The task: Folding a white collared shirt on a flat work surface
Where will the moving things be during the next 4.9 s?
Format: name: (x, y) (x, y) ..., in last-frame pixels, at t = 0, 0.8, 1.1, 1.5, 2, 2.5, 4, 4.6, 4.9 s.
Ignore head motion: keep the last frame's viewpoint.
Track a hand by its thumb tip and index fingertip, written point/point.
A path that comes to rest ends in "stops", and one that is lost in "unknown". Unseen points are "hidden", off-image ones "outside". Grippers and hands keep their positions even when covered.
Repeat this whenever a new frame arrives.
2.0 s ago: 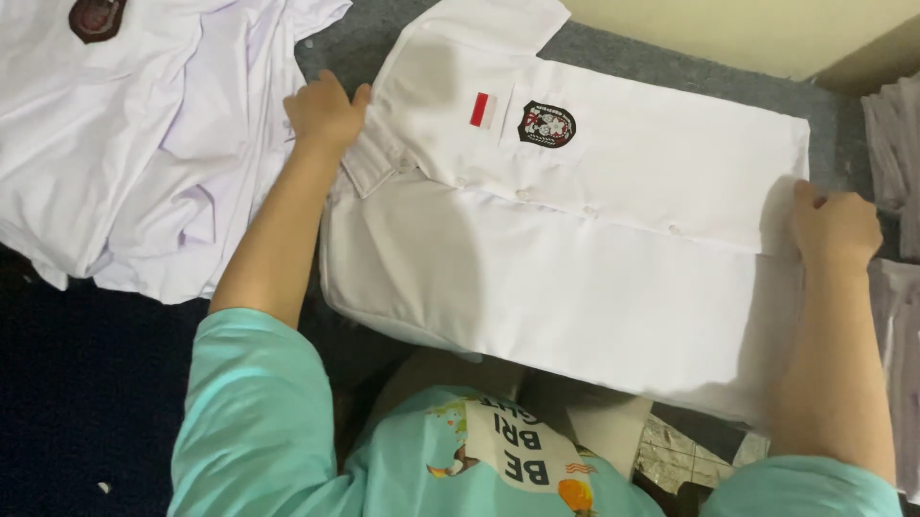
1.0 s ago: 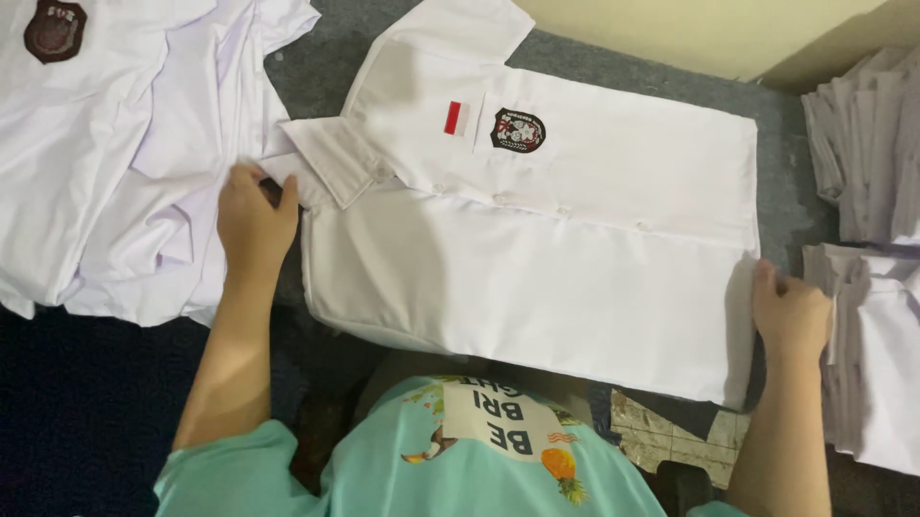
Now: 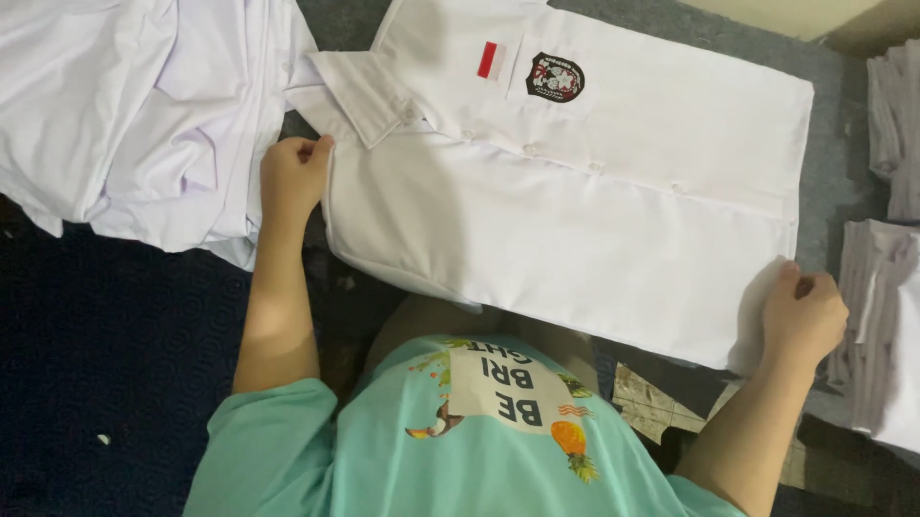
left hand: (328, 138)/(324, 154) (471, 184)/(461, 159) (461, 193)/(439, 153) (401, 172)/(379, 141) (422, 168)/(415, 132) (462, 193)/(448, 155) (434, 143)/(433, 118) (521, 226)/(520, 177) (528, 222)/(521, 170)
right hand: (798, 266)/(791, 287) (709, 217)/(719, 202) (556, 239)/(576, 204) (553, 243)/(577, 203) (554, 243)/(580, 203) (556, 242)/(580, 202) (741, 218)/(776, 201) (611, 229)/(648, 191) (532, 221)/(554, 180)

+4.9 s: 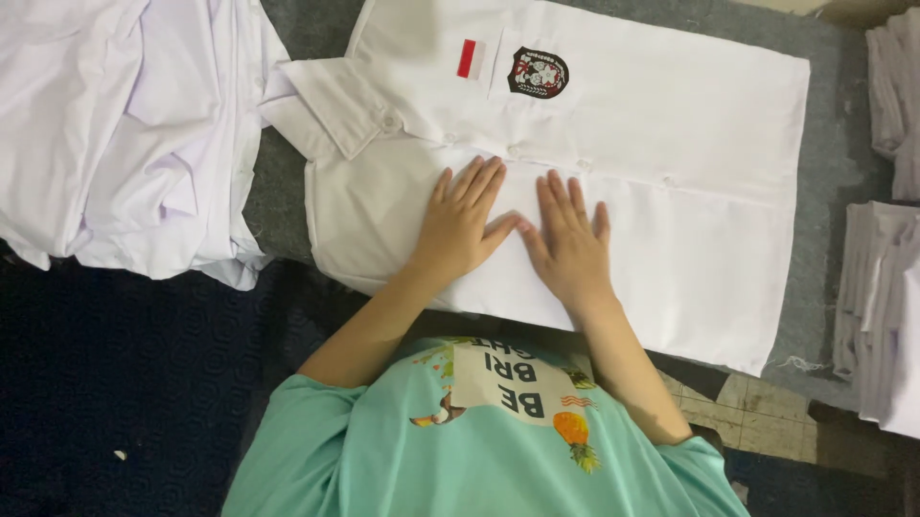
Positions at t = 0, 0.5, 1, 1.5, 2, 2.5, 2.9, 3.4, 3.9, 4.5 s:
left hand: (516, 223)/(505, 170) (463, 203)/(457, 159) (539, 235)/(540, 189) (398, 198)/(373, 153) (504, 232)/(505, 212) (464, 205)/(450, 162) (343, 196)/(326, 157) (420, 151)/(405, 104) (587, 87)/(586, 47) (544, 53)/(530, 21)
right hand: (519, 224)/(540, 179) (729, 233)/(758, 217) (540, 246)/(556, 195) (725, 251)/(767, 228) (595, 263)/(635, 208) (681, 250)/(719, 223) (760, 266)/(792, 244) (725, 207)/(762, 167) (614, 84)/(626, 50) (741, 71)/(800, 57)

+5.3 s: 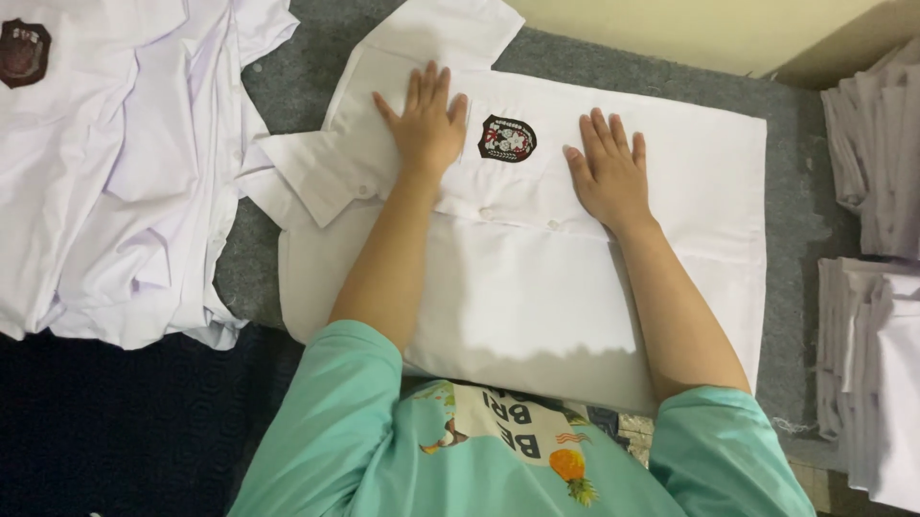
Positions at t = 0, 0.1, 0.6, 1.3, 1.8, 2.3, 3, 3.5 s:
left hand: (460, 95)/(445, 66) (426, 87)/(407, 55) (498, 111)/(477, 75) (431, 98)/(384, 76) (366, 135)/(328, 104) (326, 125)/(318, 124) (301, 285)/(287, 307) (298, 260)/(287, 247)
right hand: (572, 149)/(584, 117) (572, 149)/(584, 119) (574, 149)/(585, 117) (571, 146)/(583, 115) (574, 146)/(585, 114) (575, 146)/(587, 115) (779, 213)/(805, 228) (737, 230)/(765, 249)

